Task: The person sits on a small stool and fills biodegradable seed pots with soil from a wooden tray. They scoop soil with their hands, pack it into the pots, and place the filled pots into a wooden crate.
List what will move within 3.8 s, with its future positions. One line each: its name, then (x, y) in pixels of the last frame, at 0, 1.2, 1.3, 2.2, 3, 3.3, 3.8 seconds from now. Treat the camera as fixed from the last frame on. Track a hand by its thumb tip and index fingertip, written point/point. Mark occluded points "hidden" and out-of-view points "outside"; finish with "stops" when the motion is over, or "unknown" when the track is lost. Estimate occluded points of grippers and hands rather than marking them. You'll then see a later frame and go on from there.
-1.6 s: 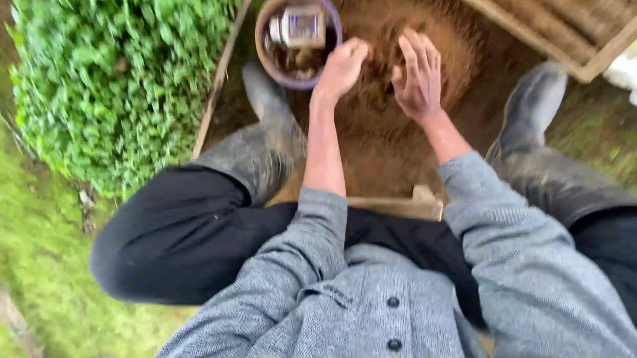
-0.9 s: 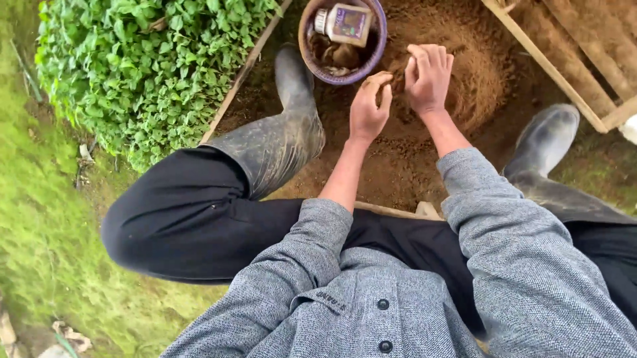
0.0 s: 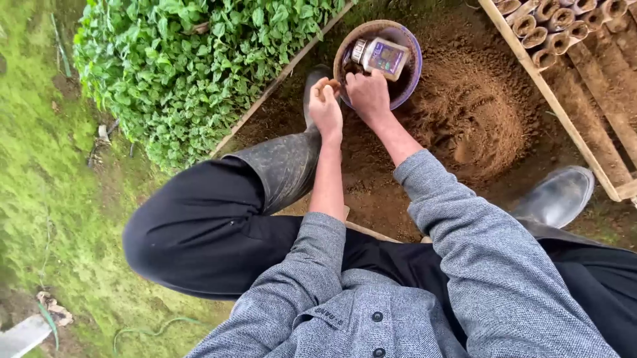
small brown seed pot: hidden (394, 68) (409, 71) (416, 95) (422, 89) (433, 96) (447, 107)
left hand: (325, 87)/(329, 79) (389, 73)/(389, 63) (404, 76)/(405, 66) (364, 83)/(363, 77) (367, 101)/(371, 100) (392, 93)/(390, 96) (440, 78)/(439, 93)
right hand: (353, 77)/(353, 87) (399, 76)/(394, 76) (418, 77)/(413, 78) (430, 92)/(428, 93) (432, 88)/(432, 87) (443, 95)/(443, 94) (452, 106)/(458, 98)

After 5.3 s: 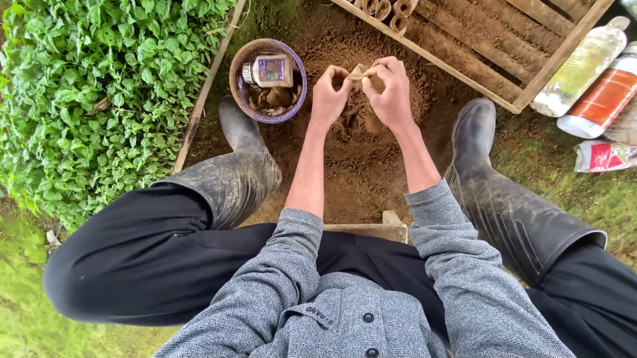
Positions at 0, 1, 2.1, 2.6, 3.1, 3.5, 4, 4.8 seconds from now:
small brown seed pot: (358, 75) (343, 80) (341, 86) (347, 88) (339, 94) (338, 90) (346, 91) (324, 95)
left hand: (358, 75)/(351, 79) (324, 75)/(326, 65) (327, 70)/(314, 62) (345, 87)/(329, 66) (340, 79)/(325, 65) (336, 77)/(326, 63) (339, 82)/(332, 70) (315, 87)/(318, 73)
right hand: (363, 79)/(364, 79) (352, 80)/(349, 80) (352, 86)/(350, 87) (351, 84)/(350, 88) (345, 87)/(345, 92) (340, 80)/(344, 73) (332, 108)/(344, 60) (335, 119)/(345, 90)

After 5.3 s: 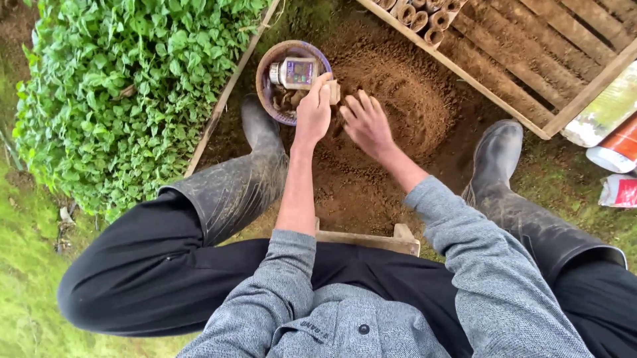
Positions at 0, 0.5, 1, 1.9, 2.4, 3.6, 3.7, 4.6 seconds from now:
small brown seed pot: (332, 92) (359, 125) (364, 115) (355, 117) (363, 115) (356, 123) (356, 123) (347, 125)
left hand: (322, 86)/(330, 72) (354, 130)/(366, 133) (368, 132)/(378, 135) (362, 133)/(363, 133) (370, 129)/(371, 131) (360, 140)/(366, 143) (363, 141)/(367, 143) (354, 139)/(360, 142)
right hand: (346, 123)/(345, 107) (373, 132)/(368, 108) (374, 128)/(363, 110) (383, 115)/(378, 109) (384, 134)/(376, 102) (380, 119)/(373, 113) (379, 119)/(373, 112) (369, 141)/(358, 111)

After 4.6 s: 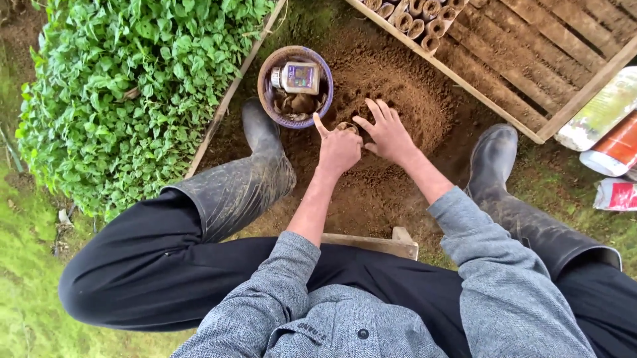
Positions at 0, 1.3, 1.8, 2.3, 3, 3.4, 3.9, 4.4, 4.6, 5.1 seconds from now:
small brown seed pot: (346, 130) (346, 133) (352, 131) (357, 128) (356, 128) (359, 124) (357, 130) (363, 126) (362, 129) (353, 129)
left hand: (353, 144)/(358, 146) (350, 141)/(358, 150) (358, 142)/(364, 149) (366, 139)/(367, 138) (364, 145)/(367, 145) (362, 143)/(369, 137) (367, 147)/(366, 140) (367, 145)/(375, 142) (369, 143)/(372, 137) (358, 142)/(363, 145)
right hand: (367, 146)/(357, 117) (364, 139)/(358, 113) (375, 136)/(364, 122) (378, 141)/(360, 120) (373, 125)/(365, 116) (383, 140)/(356, 106) (372, 120)/(366, 117) (382, 128)/(360, 110) (381, 139)/(359, 117) (374, 137)/(367, 114)

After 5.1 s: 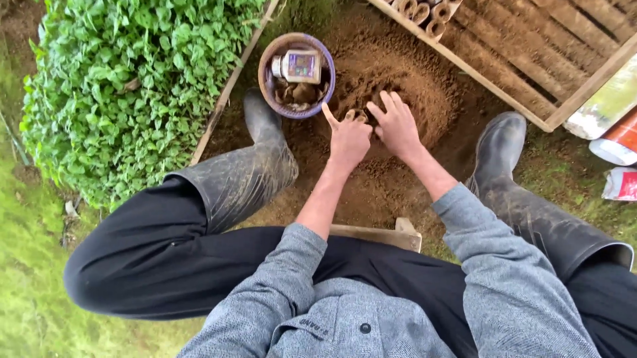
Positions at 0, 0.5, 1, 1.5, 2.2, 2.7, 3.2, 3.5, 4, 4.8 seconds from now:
small brown seed pot: (356, 118) (366, 117) (374, 115) (377, 109) (336, 121) (361, 115) (377, 111) (376, 109) (370, 111) (369, 106)
left hand: (361, 132)/(367, 135) (370, 133)/(378, 132) (369, 113)/(377, 116) (358, 97)/(385, 97) (324, 106)/(339, 116) (355, 102)/(364, 109) (373, 101)/(383, 97) (373, 98)/(386, 96) (364, 97)/(374, 99) (364, 93)/(375, 93)
right hand: (379, 127)/(371, 104) (381, 133)/(365, 106) (379, 116)/(372, 105) (380, 116)/(377, 107) (353, 111)/(349, 105) (377, 105)/(376, 96) (379, 121)/(383, 104) (378, 119)/(382, 102) (409, 95)/(407, 92) (385, 111)/(372, 93)

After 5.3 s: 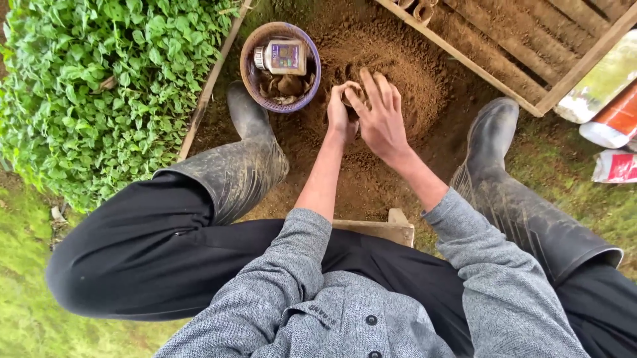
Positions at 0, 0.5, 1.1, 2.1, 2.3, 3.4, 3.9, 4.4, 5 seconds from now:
small brown seed pot: (352, 99) (333, 104) (351, 104) (355, 100) (355, 100) (352, 108) (346, 109) (355, 101) (354, 101)
left hand: (345, 83)/(358, 90) (327, 87)/(336, 97) (349, 79)/(354, 92) (352, 84)/(363, 93) (351, 84)/(366, 93) (348, 91)/(358, 98) (340, 94)/(350, 100) (352, 90)/(362, 99) (344, 92)/(360, 93)
right hand: (368, 103)/(346, 89) (356, 109)/(353, 90) (347, 103)/(345, 86) (350, 115)/(356, 85) (350, 115)/(351, 89) (358, 124)/(364, 94) (366, 103)/(362, 97) (352, 113)/(357, 86) (347, 118)/(346, 97)

